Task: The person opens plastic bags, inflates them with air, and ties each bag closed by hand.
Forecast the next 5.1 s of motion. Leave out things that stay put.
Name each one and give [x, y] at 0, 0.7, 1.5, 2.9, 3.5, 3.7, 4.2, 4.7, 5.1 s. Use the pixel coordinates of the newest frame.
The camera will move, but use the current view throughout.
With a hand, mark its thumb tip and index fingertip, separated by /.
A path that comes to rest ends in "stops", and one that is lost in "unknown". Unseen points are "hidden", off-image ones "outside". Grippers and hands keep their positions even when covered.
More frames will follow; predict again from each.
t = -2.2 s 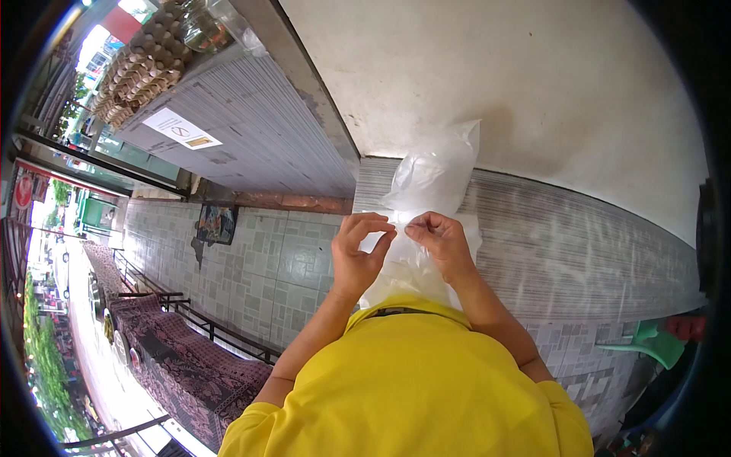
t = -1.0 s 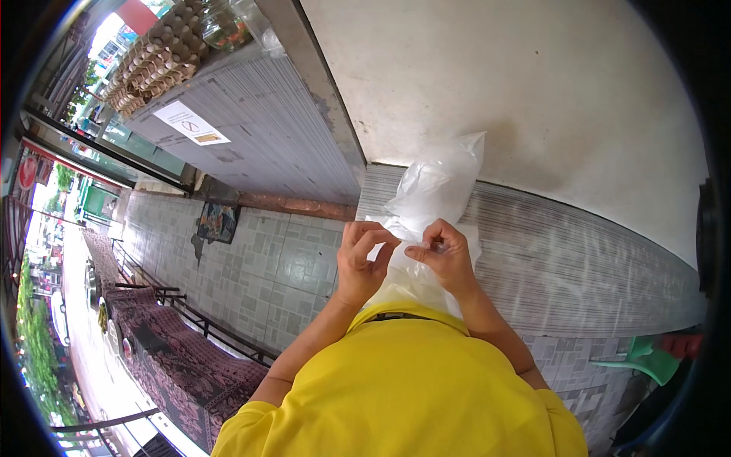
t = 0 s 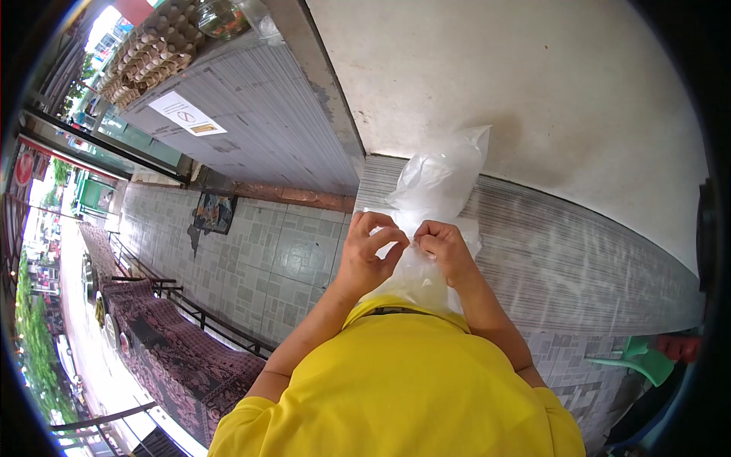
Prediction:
clear plastic bag: [413, 268] [412, 266] [413, 260] [447, 192] [440, 176] stops
clear plastic bag: hidden hidden hidden hidden [446, 237] [449, 253] [414, 260] [422, 258] [417, 248]
left hand: [398, 244]/[403, 240] [398, 244]/[399, 240] [398, 232]/[396, 226] [402, 174]/[414, 173] [398, 223]/[391, 219] [442, 260]/[446, 230] [395, 240]/[387, 228] [414, 227]/[414, 229] [405, 212]/[408, 219]
right hand: [420, 242]/[416, 247] [427, 236]/[424, 240] [425, 231]/[421, 237] [465, 176]/[462, 163] [502, 192]/[493, 214] [473, 218]/[464, 236] [429, 248]/[430, 242] [432, 233]/[430, 215] [424, 226]/[428, 228]

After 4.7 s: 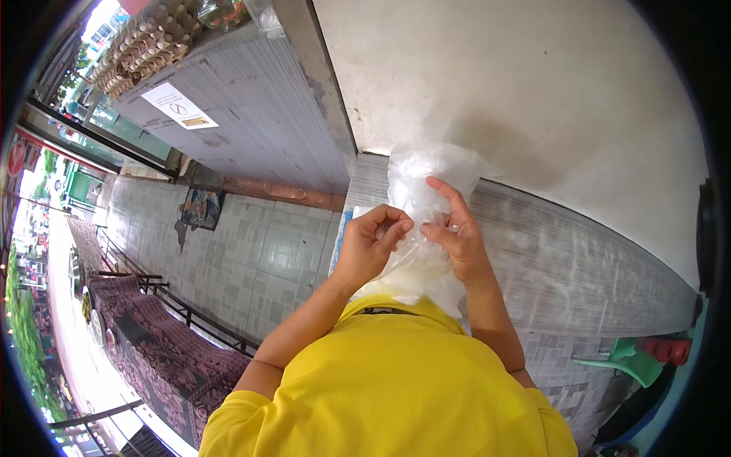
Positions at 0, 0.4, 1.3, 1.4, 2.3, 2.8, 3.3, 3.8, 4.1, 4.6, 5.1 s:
clear plastic bag: [417, 254] [411, 244] [423, 251] [441, 256] [424, 199] [431, 168] stops
clear plastic bag: hidden hidden hidden hidden hidden [433, 242] [417, 250] [395, 244] [397, 245] stops
left hand: [407, 224]/[406, 226] [399, 209]/[400, 216] [420, 213]/[421, 230] [435, 244]/[427, 257] [387, 197]/[392, 194] [390, 203]/[386, 196] [410, 247]/[400, 240] [388, 228]/[383, 222] [388, 228]/[385, 225] [393, 218]/[389, 217] [392, 222]/[388, 221]
right hand: [425, 230]/[424, 212] [417, 223]/[420, 225] [425, 238]/[432, 235] [448, 248]/[448, 244] [454, 194]/[450, 194] [480, 195]/[465, 206] [423, 243]/[423, 207] [404, 228]/[405, 226] [399, 226]/[403, 220] [401, 229]/[406, 229] [395, 223]/[404, 219]

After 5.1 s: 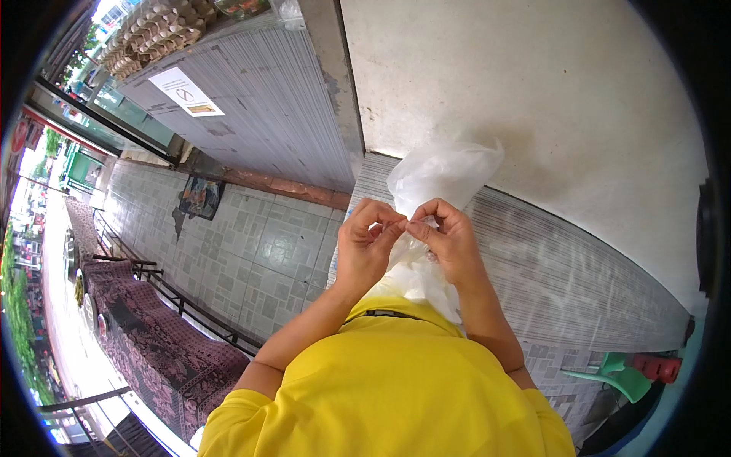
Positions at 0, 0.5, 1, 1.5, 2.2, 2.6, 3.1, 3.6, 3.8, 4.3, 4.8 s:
clear plastic bag: [411, 251] [412, 249] [420, 242] [421, 244] [422, 245] [428, 246] stops
left hand: [402, 226]/[399, 224] [408, 215]/[403, 213] [409, 207]/[409, 214] [423, 221]/[417, 211] [417, 214]/[418, 213] [422, 208]/[423, 221] [420, 203]/[423, 223] [422, 206]/[425, 219] [425, 211]/[423, 217] [422, 221]/[418, 208] [423, 220]/[421, 205]
right hand: [407, 227]/[416, 224] [411, 230]/[419, 232] [437, 216]/[436, 219] [434, 221]/[437, 216] [436, 212]/[432, 218] [440, 207]/[436, 226] [436, 208]/[429, 223] [436, 209]/[430, 224] [449, 204]/[436, 222] [437, 214]/[436, 211] [436, 215]/[438, 216]

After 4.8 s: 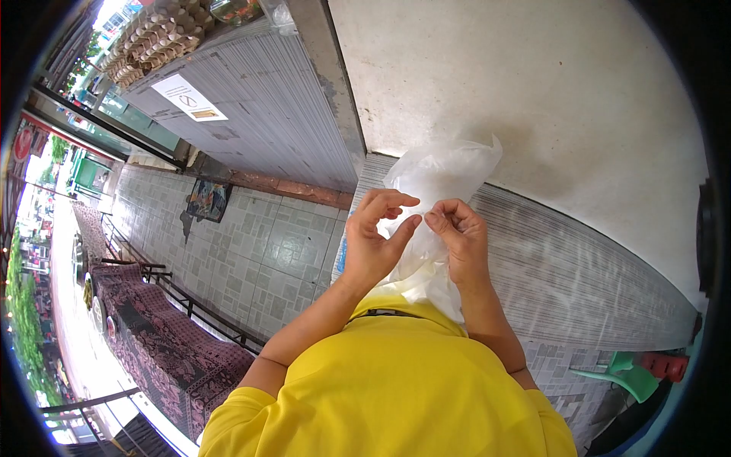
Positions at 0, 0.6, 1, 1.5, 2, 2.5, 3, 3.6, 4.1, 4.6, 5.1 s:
clear plastic bag: [424, 246] [419, 248] [423, 242] [424, 246] [417, 252] [419, 253] [441, 267] [470, 230] [436, 195] [453, 181] [448, 183]
left hand: [418, 219]/[415, 205] [412, 218]/[408, 216] [409, 214]/[406, 207] [415, 215]/[412, 211] [410, 217]/[408, 216] [413, 217]/[411, 217] [428, 284]/[426, 279] [423, 204]/[427, 213] [392, 195]/[403, 193] [419, 183]/[422, 182] [410, 222]/[410, 224]
right hand: [430, 214]/[433, 215] [424, 217]/[425, 220] [445, 204]/[438, 224] [445, 206]/[435, 220] [421, 221]/[424, 225] [423, 224]/[427, 232] [477, 231]/[476, 242] [519, 186]/[512, 192] [454, 192]/[445, 191] [453, 183]/[447, 179] [449, 197]/[445, 190]

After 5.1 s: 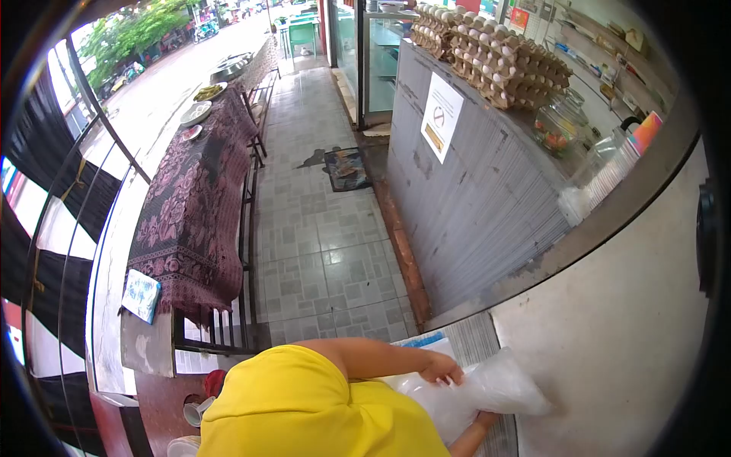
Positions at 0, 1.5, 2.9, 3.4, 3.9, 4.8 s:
clear plastic bag: hidden [466, 406] [529, 449] [532, 449] outside [523, 387]
left hand: [464, 381]/[462, 382] [468, 371]/[460, 366] [492, 410]/[501, 404] [494, 411]/[493, 407] [476, 404]/[474, 404] [499, 348]/[503, 364]
right hand: [494, 392]/[494, 384] [505, 429]/[497, 427] [488, 412]/[488, 409] [493, 415]/[495, 414] [486, 441]/[480, 446] [497, 393]/[500, 388]

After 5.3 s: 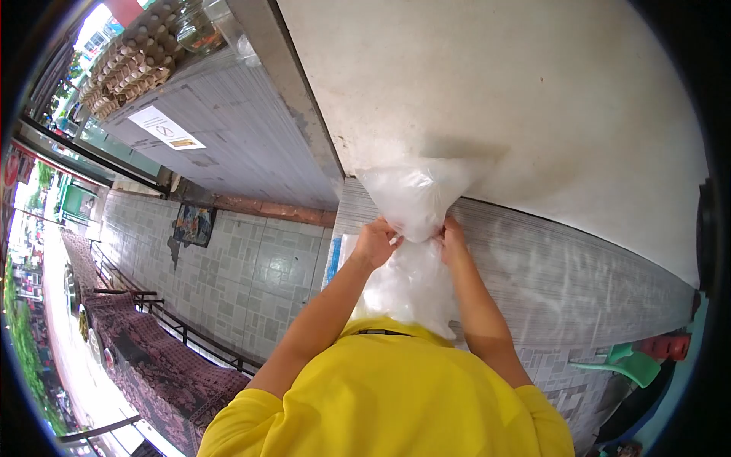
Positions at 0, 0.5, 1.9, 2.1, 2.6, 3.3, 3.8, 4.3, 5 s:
clear plastic bag: [419, 195] [412, 212] stops
clear plastic bag: hidden [431, 280] [407, 272] [412, 270] [411, 268] [412, 269] [416, 266] [416, 272] [415, 275]
left hand: [390, 219]/[394, 215] [434, 272]/[425, 267] [407, 243]/[397, 225] [403, 240]/[397, 229] [397, 239]/[393, 233] [391, 248]/[396, 247] [395, 243]/[402, 240] [396, 249]/[405, 246] [398, 258]/[409, 252]
right hand: [438, 215]/[435, 215] [451, 227]/[443, 240] [416, 236]/[417, 243] [424, 233]/[423, 240] [421, 232]/[420, 238] [420, 232]/[416, 236] [430, 219]/[415, 227] [431, 229]/[424, 236] [429, 241]/[422, 247]

